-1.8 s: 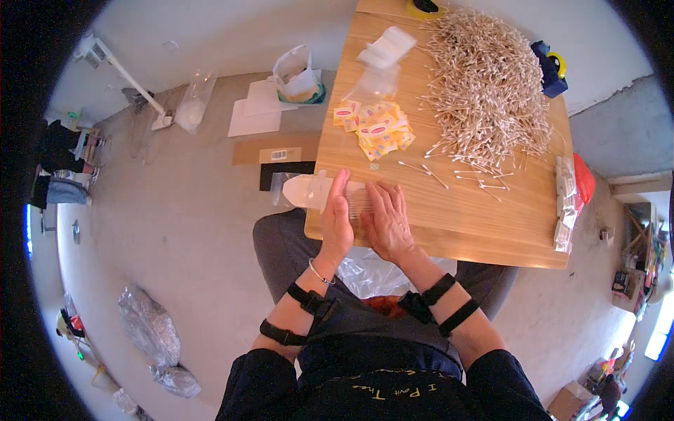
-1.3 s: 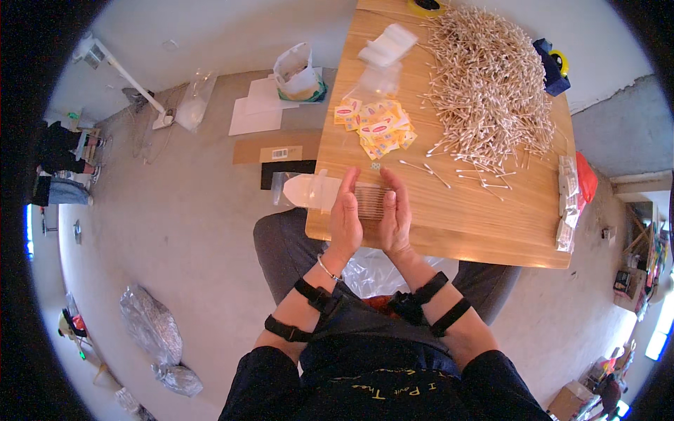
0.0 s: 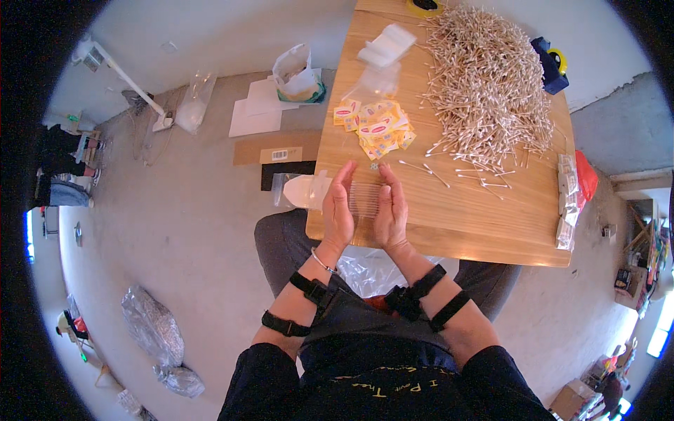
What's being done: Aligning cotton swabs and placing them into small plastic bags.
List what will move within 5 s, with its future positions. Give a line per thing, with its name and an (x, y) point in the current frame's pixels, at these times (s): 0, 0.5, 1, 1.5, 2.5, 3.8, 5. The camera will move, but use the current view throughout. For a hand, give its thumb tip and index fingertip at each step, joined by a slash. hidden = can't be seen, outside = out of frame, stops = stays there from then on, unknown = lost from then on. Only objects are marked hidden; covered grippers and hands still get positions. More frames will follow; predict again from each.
left hand: (337, 184)/(350, 163) (325, 179)/(338, 162) (369, 236)/(364, 209) (372, 234)/(365, 205) (374, 226)/(364, 196) (375, 213)/(362, 187) (363, 208)/(361, 179)
right hand: (387, 186)/(384, 168) (358, 224)/(380, 181) (360, 226)/(378, 181) (361, 223)/(379, 179) (368, 218)/(377, 180) (365, 216)/(377, 179) (355, 228)/(374, 185)

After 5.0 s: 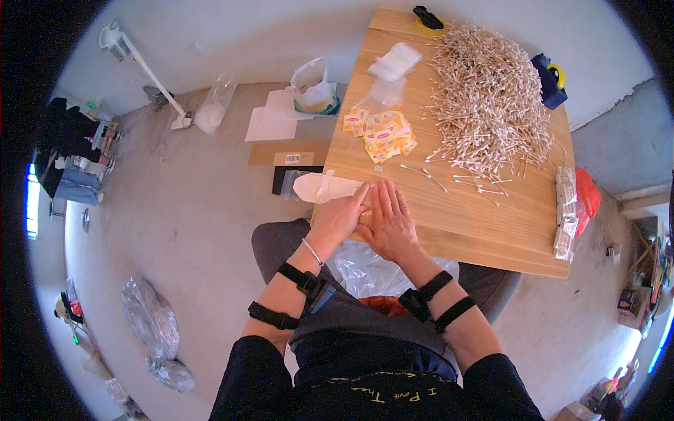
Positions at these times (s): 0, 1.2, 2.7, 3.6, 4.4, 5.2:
bunch of aligned cotton swabs: (369, 200) (353, 196) (344, 197) (319, 189) (314, 191) (319, 194)
small clear plastic bag: (301, 186) (301, 186) (313, 189) (309, 188) (311, 191) (317, 193)
left hand: (366, 209)/(365, 182) (334, 185)/(345, 168) (309, 202)/(317, 167) (313, 198)/(317, 170) (305, 172)/(318, 188) (313, 176)/(315, 193)
right hand: (357, 226)/(377, 188) (347, 223)/(370, 191) (337, 220)/(359, 185) (313, 217)/(333, 180) unknown

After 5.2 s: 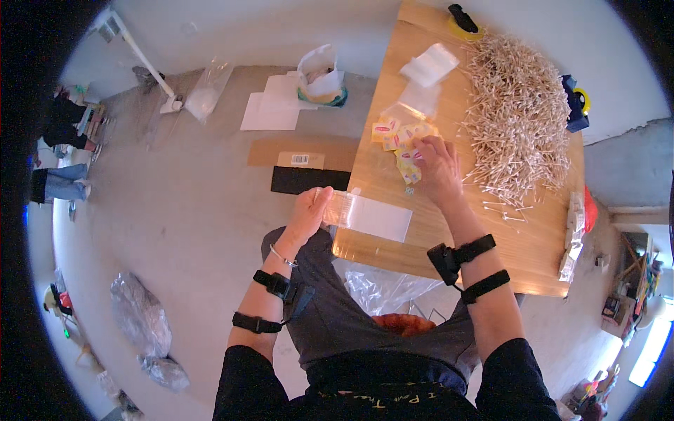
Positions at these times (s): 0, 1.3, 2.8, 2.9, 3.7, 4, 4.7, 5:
yellow paper label: (417, 156) (358, 211) (341, 207) stops
left hand: (331, 188)/(330, 205) (336, 186)/(335, 202) (335, 185)/(334, 204) (334, 185)/(334, 203) (345, 195)/(341, 184) (410, 220)/(412, 208) (412, 239)/(416, 233) (443, 236)/(456, 224)
right hand: (420, 162)/(419, 138) (369, 205)/(370, 209) (354, 201)/(355, 206) (353, 201)/(355, 206) (450, 206)/(459, 196) (444, 207)/(449, 197) (477, 222)/(490, 209) (494, 210)/(503, 198)

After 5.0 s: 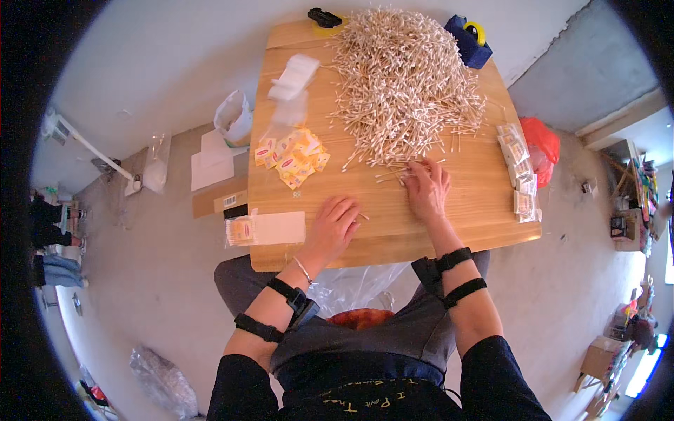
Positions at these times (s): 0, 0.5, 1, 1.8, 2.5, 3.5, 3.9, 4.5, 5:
small loose bunch of cotton swabs: (402, 175) (337, 207) (337, 210) (332, 220) (332, 221) (327, 222) stops
cotton swab: hidden hidden hidden hidden hidden (342, 249) (347, 268) (342, 269) hidden
left hand: (354, 225)/(359, 209) (338, 248)/(335, 240) (337, 248)/(331, 238) (337, 248)/(330, 238) (339, 244)/(328, 222) (340, 245)/(339, 242) (337, 258)/(339, 255) (323, 260)/(317, 254) (331, 239)/(327, 233)
right hand: (407, 180)/(411, 165) (348, 218)/(347, 206) (355, 213)/(356, 204) (343, 227)/(349, 223) (352, 197)/(352, 192) (346, 260)/(347, 256) (354, 275)/(352, 275) (352, 269)/(356, 264) (335, 226)/(338, 221)

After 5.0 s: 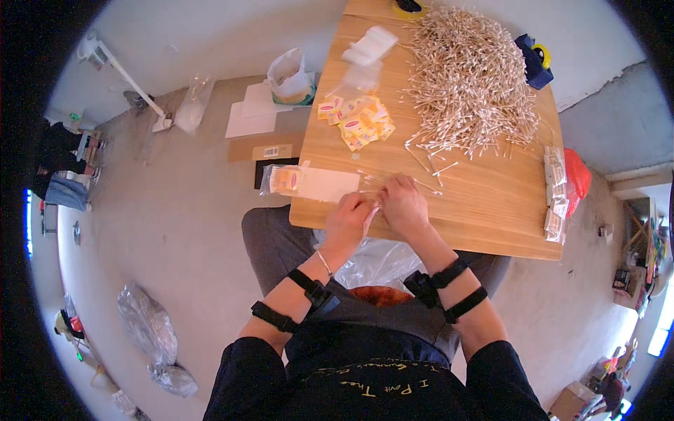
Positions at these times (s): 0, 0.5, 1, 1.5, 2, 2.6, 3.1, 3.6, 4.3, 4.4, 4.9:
small loose bunch of cotton swabs: (374, 186) (374, 186) (374, 186) (374, 186) (374, 186) (374, 186) (374, 186) (374, 186) (382, 189) (386, 192) (391, 197)
cotton swab: (377, 204) (412, 207) (408, 232) (405, 247) (413, 246) (409, 245) (387, 249) (381, 243) hidden hidden hidden
left hand: (378, 209)/(375, 202) (391, 217)/(387, 210) (403, 240)/(398, 221) (402, 244)/(405, 241) (398, 243)/(397, 246) (406, 245)/(412, 235) (388, 248)/(396, 251) (374, 234)/(380, 235) (374, 211)/(366, 173) (379, 209)/(373, 167) (381, 215)/(383, 190)
right hand: (384, 198)/(387, 194) (412, 208)/(413, 205) (413, 243)/(418, 241) (406, 261)/(400, 259) (413, 260)/(402, 265) (413, 258)/(401, 266) (392, 258)/(382, 266) (383, 246)/(375, 255) (390, 211)/(398, 186) (394, 209)/(406, 181) (417, 187)/(418, 183)

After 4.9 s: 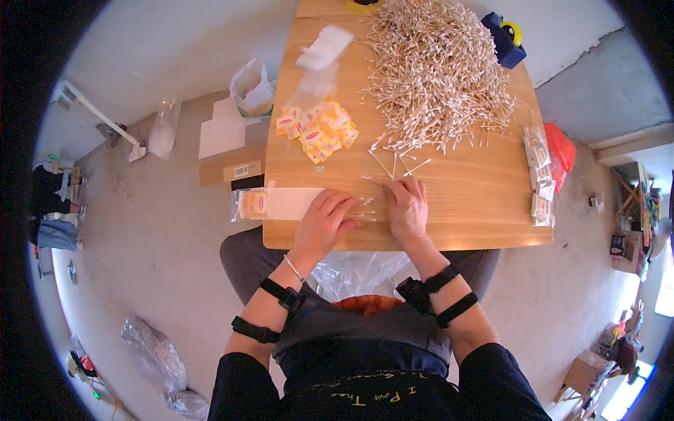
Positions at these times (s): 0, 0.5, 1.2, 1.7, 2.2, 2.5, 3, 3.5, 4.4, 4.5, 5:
small loose bunch of cotton swabs: (359, 208) (358, 209) (343, 205) (341, 205) (343, 206) (343, 206) (338, 206) (336, 202) (342, 217) stops
cotton swab: hidden hidden hidden hidden hidden hidden (340, 221) (340, 222) (353, 250) (355, 251) (358, 259)
left hand: (354, 225)/(352, 200) (356, 224)/(347, 190) (339, 205)/(320, 176) (314, 193)/(309, 173) (313, 193)/(309, 173) (311, 193)/(309, 172) (308, 194)/(317, 172) (295, 212)/(290, 198) (347, 245)/(349, 244) (347, 248)/(350, 246) (357, 256)/(357, 255)
right hand: (389, 190)/(389, 186) (385, 177)/(391, 169) (360, 205)/(369, 177) (332, 252)/(353, 207) (349, 222)/(370, 176) (368, 199)/(382, 174) (354, 203)/(353, 187) (350, 221)/(350, 214) (361, 257)/(367, 257) (360, 259)/(364, 258) (363, 268)/(365, 264)

